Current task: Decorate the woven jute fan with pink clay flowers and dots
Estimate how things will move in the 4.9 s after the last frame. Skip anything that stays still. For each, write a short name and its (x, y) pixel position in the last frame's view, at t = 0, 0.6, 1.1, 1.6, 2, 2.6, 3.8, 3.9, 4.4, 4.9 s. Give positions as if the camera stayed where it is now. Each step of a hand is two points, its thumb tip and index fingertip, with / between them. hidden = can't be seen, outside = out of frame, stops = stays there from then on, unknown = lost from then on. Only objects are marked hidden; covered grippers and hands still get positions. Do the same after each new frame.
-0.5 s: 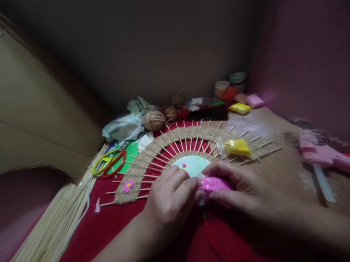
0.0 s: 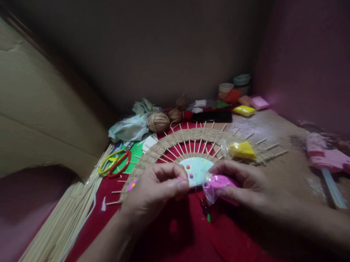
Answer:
small pink clay ball: (183, 181) (185, 174) (181, 166) (179, 164) (176, 162) (173, 157) (173, 161) (174, 161) (176, 164) (177, 167)
left hand: (192, 185)/(187, 191) (189, 178)/(185, 179) (182, 163)/(186, 172) (177, 162)/(184, 178) (179, 159)/(184, 162) (176, 154)/(181, 156) (180, 163)/(174, 163) (180, 162)/(175, 161) (177, 157)/(179, 161) (182, 168)/(187, 168)

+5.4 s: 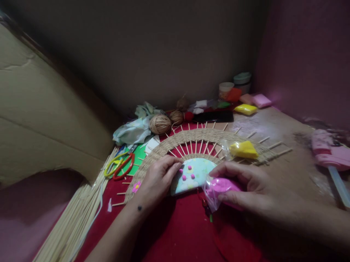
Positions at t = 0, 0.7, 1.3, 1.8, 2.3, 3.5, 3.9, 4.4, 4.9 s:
small pink clay ball: hidden hidden hidden hidden (189, 175) (180, 173) (178, 172) (173, 170) (182, 182)
left hand: (182, 163)/(187, 165) (200, 187)/(204, 187) (207, 198)/(205, 201) (211, 198)/(207, 211) (186, 175)/(190, 179) (177, 168)/(181, 178) (177, 165)/(183, 173) (173, 167)/(178, 174) (187, 186)/(187, 180)
right hand: (218, 193)/(211, 185) (218, 191)/(211, 185) (218, 193)/(209, 187) (220, 195)/(211, 190) (217, 189)/(213, 186) (215, 188)/(211, 185) (216, 188)/(211, 184) (216, 189)/(212, 185) (223, 195)/(205, 174)

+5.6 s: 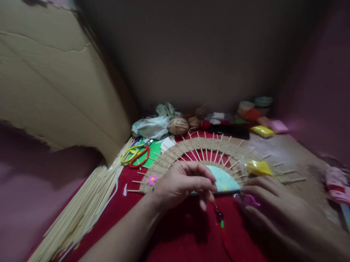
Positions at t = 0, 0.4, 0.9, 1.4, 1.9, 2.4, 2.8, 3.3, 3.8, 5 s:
left hand: (214, 186)/(215, 184) (225, 192)/(220, 199) (207, 168)/(214, 178) (166, 173)/(169, 176) (156, 167)/(155, 169) (153, 169)/(155, 169) (153, 168)/(156, 169) (153, 168)/(156, 168) (153, 167)/(154, 169) (156, 166)/(155, 167)

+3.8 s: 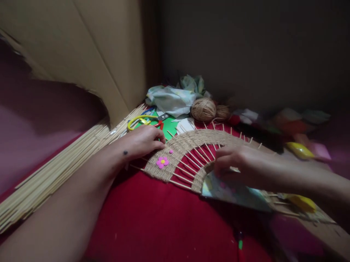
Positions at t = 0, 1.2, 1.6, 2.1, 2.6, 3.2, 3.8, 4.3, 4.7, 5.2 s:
small pink clay ball: (223, 185) (223, 185) (223, 185) hidden hidden hidden hidden (179, 144) (172, 145) (173, 147)
right hand: (223, 174)/(217, 181) (174, 151)/(171, 153) (178, 149)/(171, 153) (179, 153)/(177, 158) (184, 153)/(171, 157) (191, 144)/(176, 149) (229, 182)/(231, 191) (182, 146)/(180, 148) (174, 145)/(172, 148) (179, 148)/(177, 153)

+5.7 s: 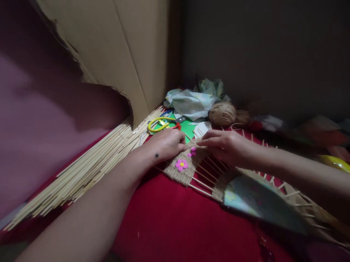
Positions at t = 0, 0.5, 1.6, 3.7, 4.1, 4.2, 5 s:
small pink clay ball: (259, 203) (259, 203) hidden hidden hidden (257, 191) hidden
right hand: (209, 146)/(199, 150) (257, 185)/(260, 193) (191, 149)/(188, 154) (256, 182)/(250, 191) (267, 196)/(274, 214) (261, 190)/(264, 206) (190, 151)/(185, 157)

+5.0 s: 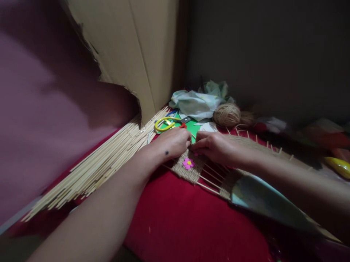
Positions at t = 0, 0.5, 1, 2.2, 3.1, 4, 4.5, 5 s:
left hand: (189, 143)/(188, 147) (191, 143)/(190, 147) (191, 143)/(189, 146) (192, 140)/(186, 143) outside (347, 213)/(348, 211) outside/(349, 231) outside
right hand: (196, 150)/(192, 156) (206, 150)/(193, 156) (204, 151)/(195, 156) (344, 213)/(333, 195) outside outside/(339, 208) outside/(342, 226) outside/(341, 203)

